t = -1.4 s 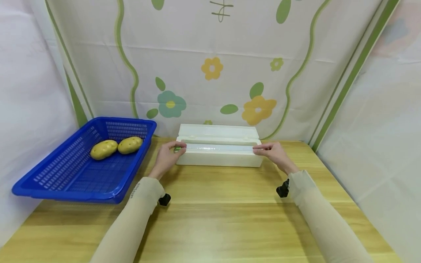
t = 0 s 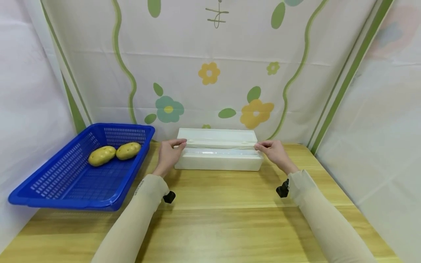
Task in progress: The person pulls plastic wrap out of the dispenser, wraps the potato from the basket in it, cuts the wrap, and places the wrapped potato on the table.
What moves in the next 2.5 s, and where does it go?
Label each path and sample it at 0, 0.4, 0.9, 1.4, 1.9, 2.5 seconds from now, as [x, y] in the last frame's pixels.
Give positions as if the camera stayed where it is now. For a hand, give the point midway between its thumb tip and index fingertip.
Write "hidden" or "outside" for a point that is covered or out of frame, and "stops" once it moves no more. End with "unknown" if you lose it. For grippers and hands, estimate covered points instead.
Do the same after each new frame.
clear plastic wrap sheet: [220, 148] [219, 147] [220, 145] [220, 141] [221, 137] [221, 130]
left hand: [185, 142] [182, 138] [180, 130] [179, 122] [178, 111] [176, 97]
right hand: [256, 147] [257, 143] [260, 135] [264, 127] [267, 117] [271, 103]

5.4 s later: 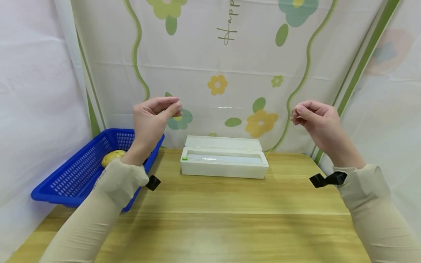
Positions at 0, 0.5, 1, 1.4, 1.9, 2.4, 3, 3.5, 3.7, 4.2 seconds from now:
clear plastic wrap sheet: [230, 133] [231, 156] [230, 186] [228, 199] [227, 202] stops
left hand: [178, 101] [182, 148] [191, 199] [190, 216] [190, 223] [188, 222] [187, 222] [190, 214] [198, 191] [169, 138]
right hand: [299, 111] [299, 158] [282, 208] [274, 221] [274, 230] [273, 235] stops

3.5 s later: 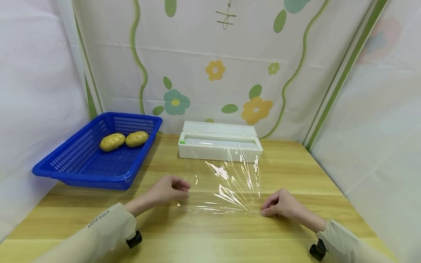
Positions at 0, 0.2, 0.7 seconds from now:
left hand: [188, 194] [196, 171] [168, 120]

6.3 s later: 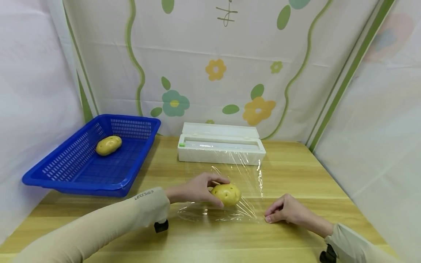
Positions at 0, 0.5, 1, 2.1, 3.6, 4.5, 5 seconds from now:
yellow potato: [225, 195] [226, 203] [225, 206] [224, 207] [223, 203] [224, 195] [223, 187]
left hand: [227, 197] [227, 205] [226, 208] [224, 209] [216, 209] [222, 199] [222, 188]
right hand: [268, 221] [268, 221] [268, 221] [266, 215] [231, 204] [231, 197] [234, 191]

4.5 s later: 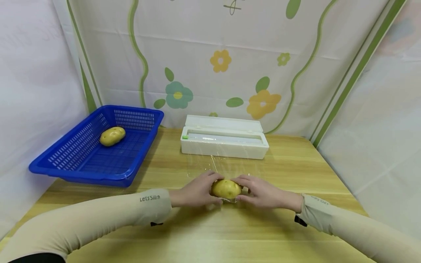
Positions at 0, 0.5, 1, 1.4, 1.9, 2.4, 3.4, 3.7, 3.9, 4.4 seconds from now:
yellow potato: [226, 189] [226, 181] [226, 178] [225, 177] [224, 172] [224, 170] [225, 167] [225, 165] [225, 164] [221, 162]
clear plastic wrap sheet: [225, 173] [224, 169] [224, 167] [224, 166] [224, 163] [224, 162] [225, 161] [226, 160] [225, 159] [221, 158]
left hand: [224, 193] [224, 182] [222, 175] [220, 174] [222, 169] [221, 177] [219, 171] [219, 167] stops
right hand: [233, 191] [236, 185] [233, 184] [232, 181] [230, 175] [229, 175] [227, 172] [228, 166] stops

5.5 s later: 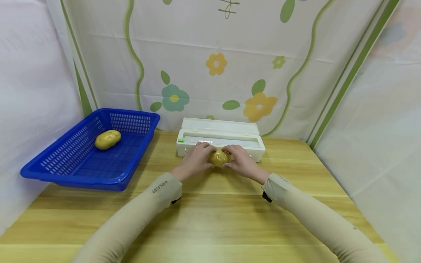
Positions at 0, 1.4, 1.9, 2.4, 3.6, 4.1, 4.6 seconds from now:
left hand: [215, 159] [216, 160] [216, 161] [216, 166] [196, 145] [188, 140] [189, 142]
right hand: [222, 160] [226, 161] [225, 163] [225, 165] [225, 161] [223, 158] [208, 142]

